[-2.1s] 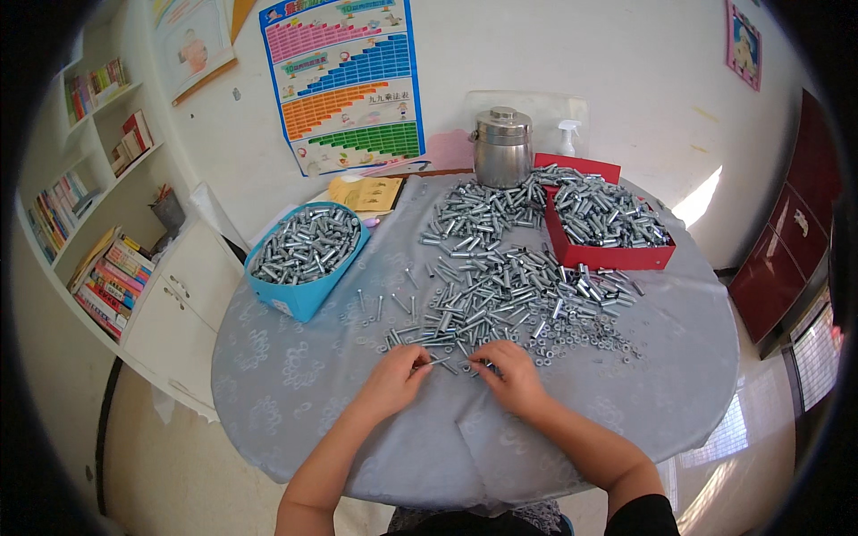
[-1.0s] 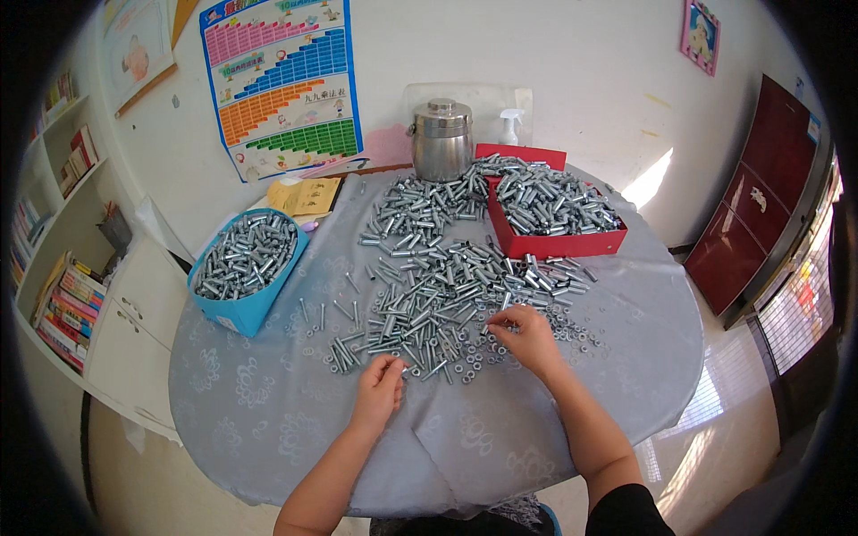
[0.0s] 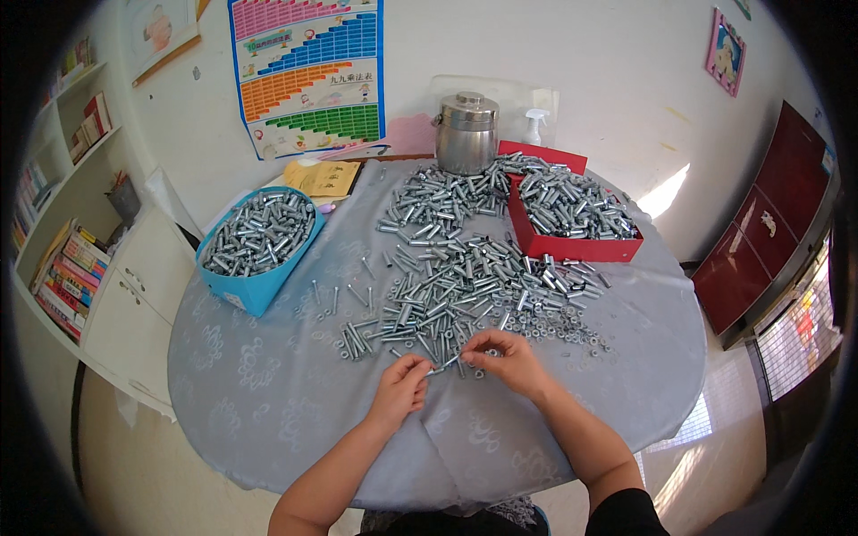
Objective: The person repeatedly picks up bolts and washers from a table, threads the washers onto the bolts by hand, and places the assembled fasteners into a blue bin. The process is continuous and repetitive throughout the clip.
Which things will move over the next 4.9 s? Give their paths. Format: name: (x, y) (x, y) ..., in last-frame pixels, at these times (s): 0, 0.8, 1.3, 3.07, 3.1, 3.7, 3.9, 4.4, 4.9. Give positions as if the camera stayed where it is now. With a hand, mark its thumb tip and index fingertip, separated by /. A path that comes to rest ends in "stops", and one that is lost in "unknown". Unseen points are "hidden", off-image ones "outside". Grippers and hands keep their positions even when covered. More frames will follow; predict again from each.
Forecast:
silver expansion bolt: (444, 366) (440, 367) (441, 366) (437, 376) (437, 376) (435, 370) (433, 368) (414, 361) (286, 269)
left hand: (427, 363)/(432, 370) (426, 364)/(431, 368) (424, 363)/(431, 367) (430, 367)/(436, 369) (431, 367)/(437, 369) (424, 361)/(431, 364) (422, 359)/(429, 362) (408, 351)/(416, 354) (291, 265)/(296, 264)
right hand: (469, 357)/(467, 350) (475, 347)/(472, 336) (480, 343)/(483, 336) (455, 377)/(450, 365) (455, 377)/(451, 365) (460, 361)/(453, 371) (461, 361)/(452, 366) (489, 333)/(480, 335) (471, 359)/(466, 347)

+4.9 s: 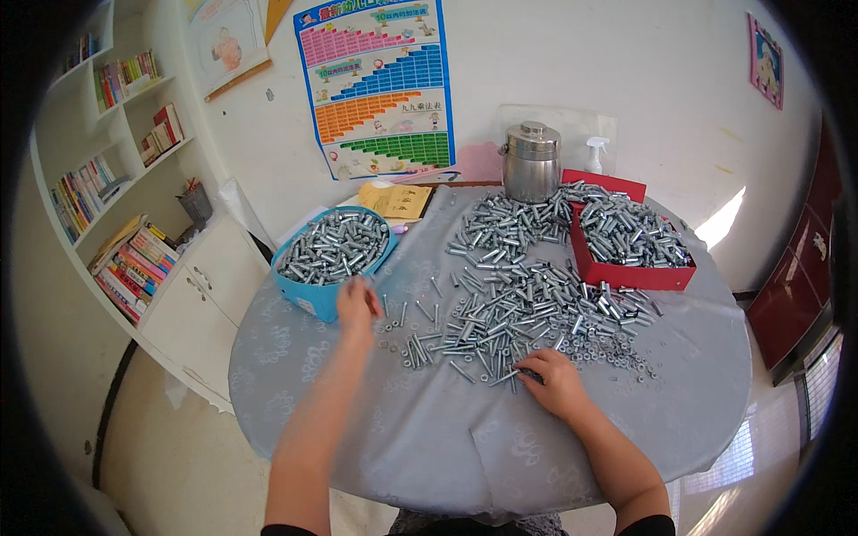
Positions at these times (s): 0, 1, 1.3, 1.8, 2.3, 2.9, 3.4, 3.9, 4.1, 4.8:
silver expansion bolt: hidden (466, 338) (489, 375) (489, 380) (477, 370) (482, 370) (489, 372) (495, 375) (499, 376) (492, 372)
left hand: (364, 278)/(369, 278) (473, 342)/(468, 334) (494, 380)/(491, 372) (497, 384)/(495, 375) (487, 375)/(485, 359) (477, 369)/(474, 361) (475, 367)/(481, 363) (481, 372)/(489, 374) (482, 375)/(488, 376) (477, 370)/(481, 371)
right hand: (524, 377)/(521, 365) (531, 361)/(533, 352) (533, 359)/(537, 347) (522, 369)/(520, 356) (518, 369)/(520, 363) (520, 370)/(519, 363) (507, 383)/(506, 370) (514, 380)/(511, 367) (516, 379)/(517, 365) (534, 397)/(534, 388)

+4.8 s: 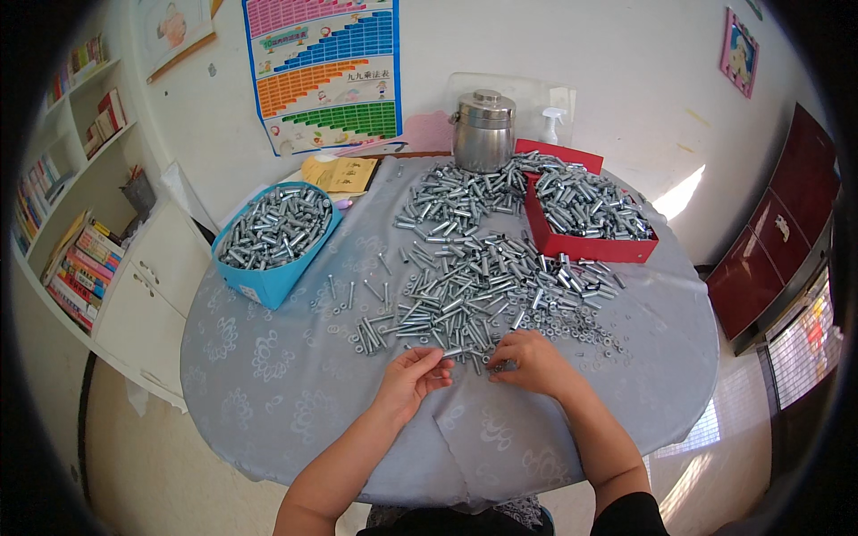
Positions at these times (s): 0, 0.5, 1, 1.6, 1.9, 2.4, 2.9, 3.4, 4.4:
silver expansion bolt: (450, 354) (452, 355) (456, 357) (462, 361) (465, 366) (453, 356) stops
right hand: (497, 377)/(496, 368) (496, 378)/(498, 368) (497, 377)/(498, 370) (484, 358)/(483, 354) (482, 356)/(478, 355) (488, 367)/(492, 357) (485, 357)/(486, 342) (482, 362)/(482, 345) (481, 351)/(477, 357)

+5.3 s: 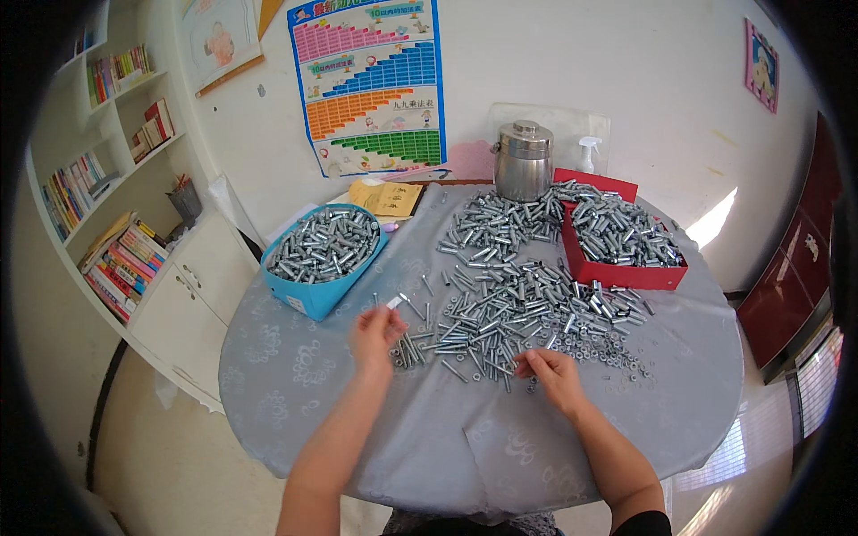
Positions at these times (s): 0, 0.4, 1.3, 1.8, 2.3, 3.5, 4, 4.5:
silver expansion bolt: (453, 371) (453, 371) (460, 363) (473, 371) (493, 376) (485, 375) stops
left hand: (382, 307)/(383, 309) (366, 274)/(360, 261) (452, 370)/(450, 365) (470, 372)/(470, 372) (476, 380)/(479, 378) (472, 375)/(481, 372) (467, 377)/(478, 383) (467, 375)/(477, 379)
right hand: (529, 353)/(516, 361) (541, 341)/(525, 348) (546, 349)/(553, 331) (534, 360)/(533, 336) (511, 382)/(506, 371) (516, 371)/(519, 365) (502, 379)/(501, 368) (554, 340)/(552, 332)

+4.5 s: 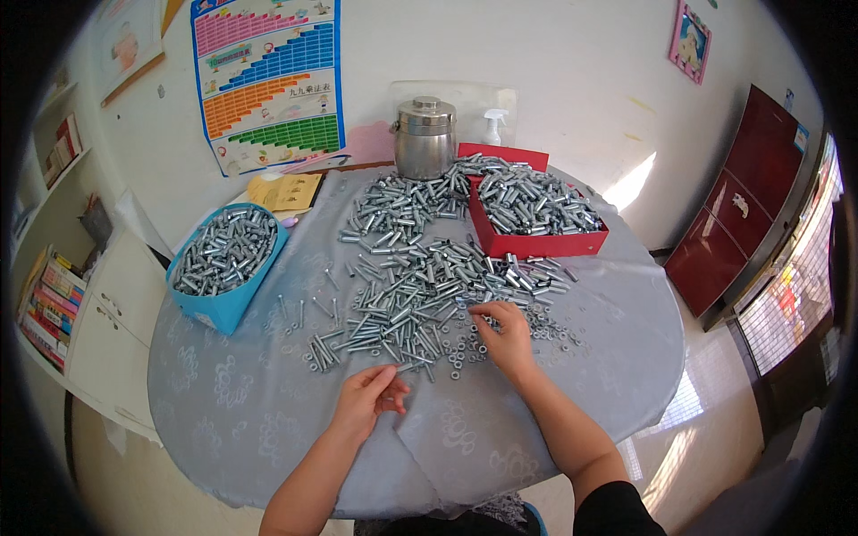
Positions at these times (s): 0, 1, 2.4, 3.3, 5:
right hand: (475, 321)/(473, 313) (432, 364)/(427, 358) (453, 370)/(449, 358) (432, 376)/(434, 369) (431, 368)/(430, 372)

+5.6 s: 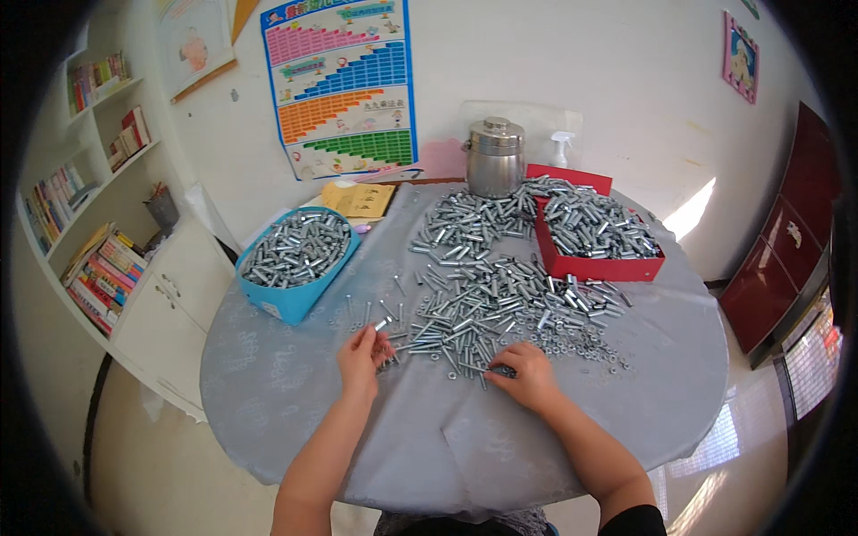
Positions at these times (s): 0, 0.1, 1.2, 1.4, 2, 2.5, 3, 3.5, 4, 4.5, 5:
silver expansion bolt: (381, 324) (349, 300) hidden hidden hidden hidden hidden hidden hidden hidden hidden
silver expansion bolt: hidden hidden (460, 326) (455, 348) (463, 354) (442, 357) (447, 362) (461, 370) (466, 367) stops
left hand: (368, 328)/(374, 325) (342, 303)/(345, 297) (466, 332)/(465, 322) (463, 351)/(462, 339) (467, 365)/(464, 353) (449, 362)/(446, 351) (446, 359)/(444, 346) (449, 363)/(451, 358) (450, 363)/(454, 362) stops
right hand: (491, 375)/(494, 366) (493, 377)/(495, 367) (504, 352)/(508, 346) (505, 349)/(509, 341) (496, 363)/(492, 348) (494, 374)/(489, 364) (492, 373)/(490, 365) (481, 377)/(480, 372) (480, 377)/(482, 365) (525, 343)/(524, 334) (518, 348)/(520, 347)

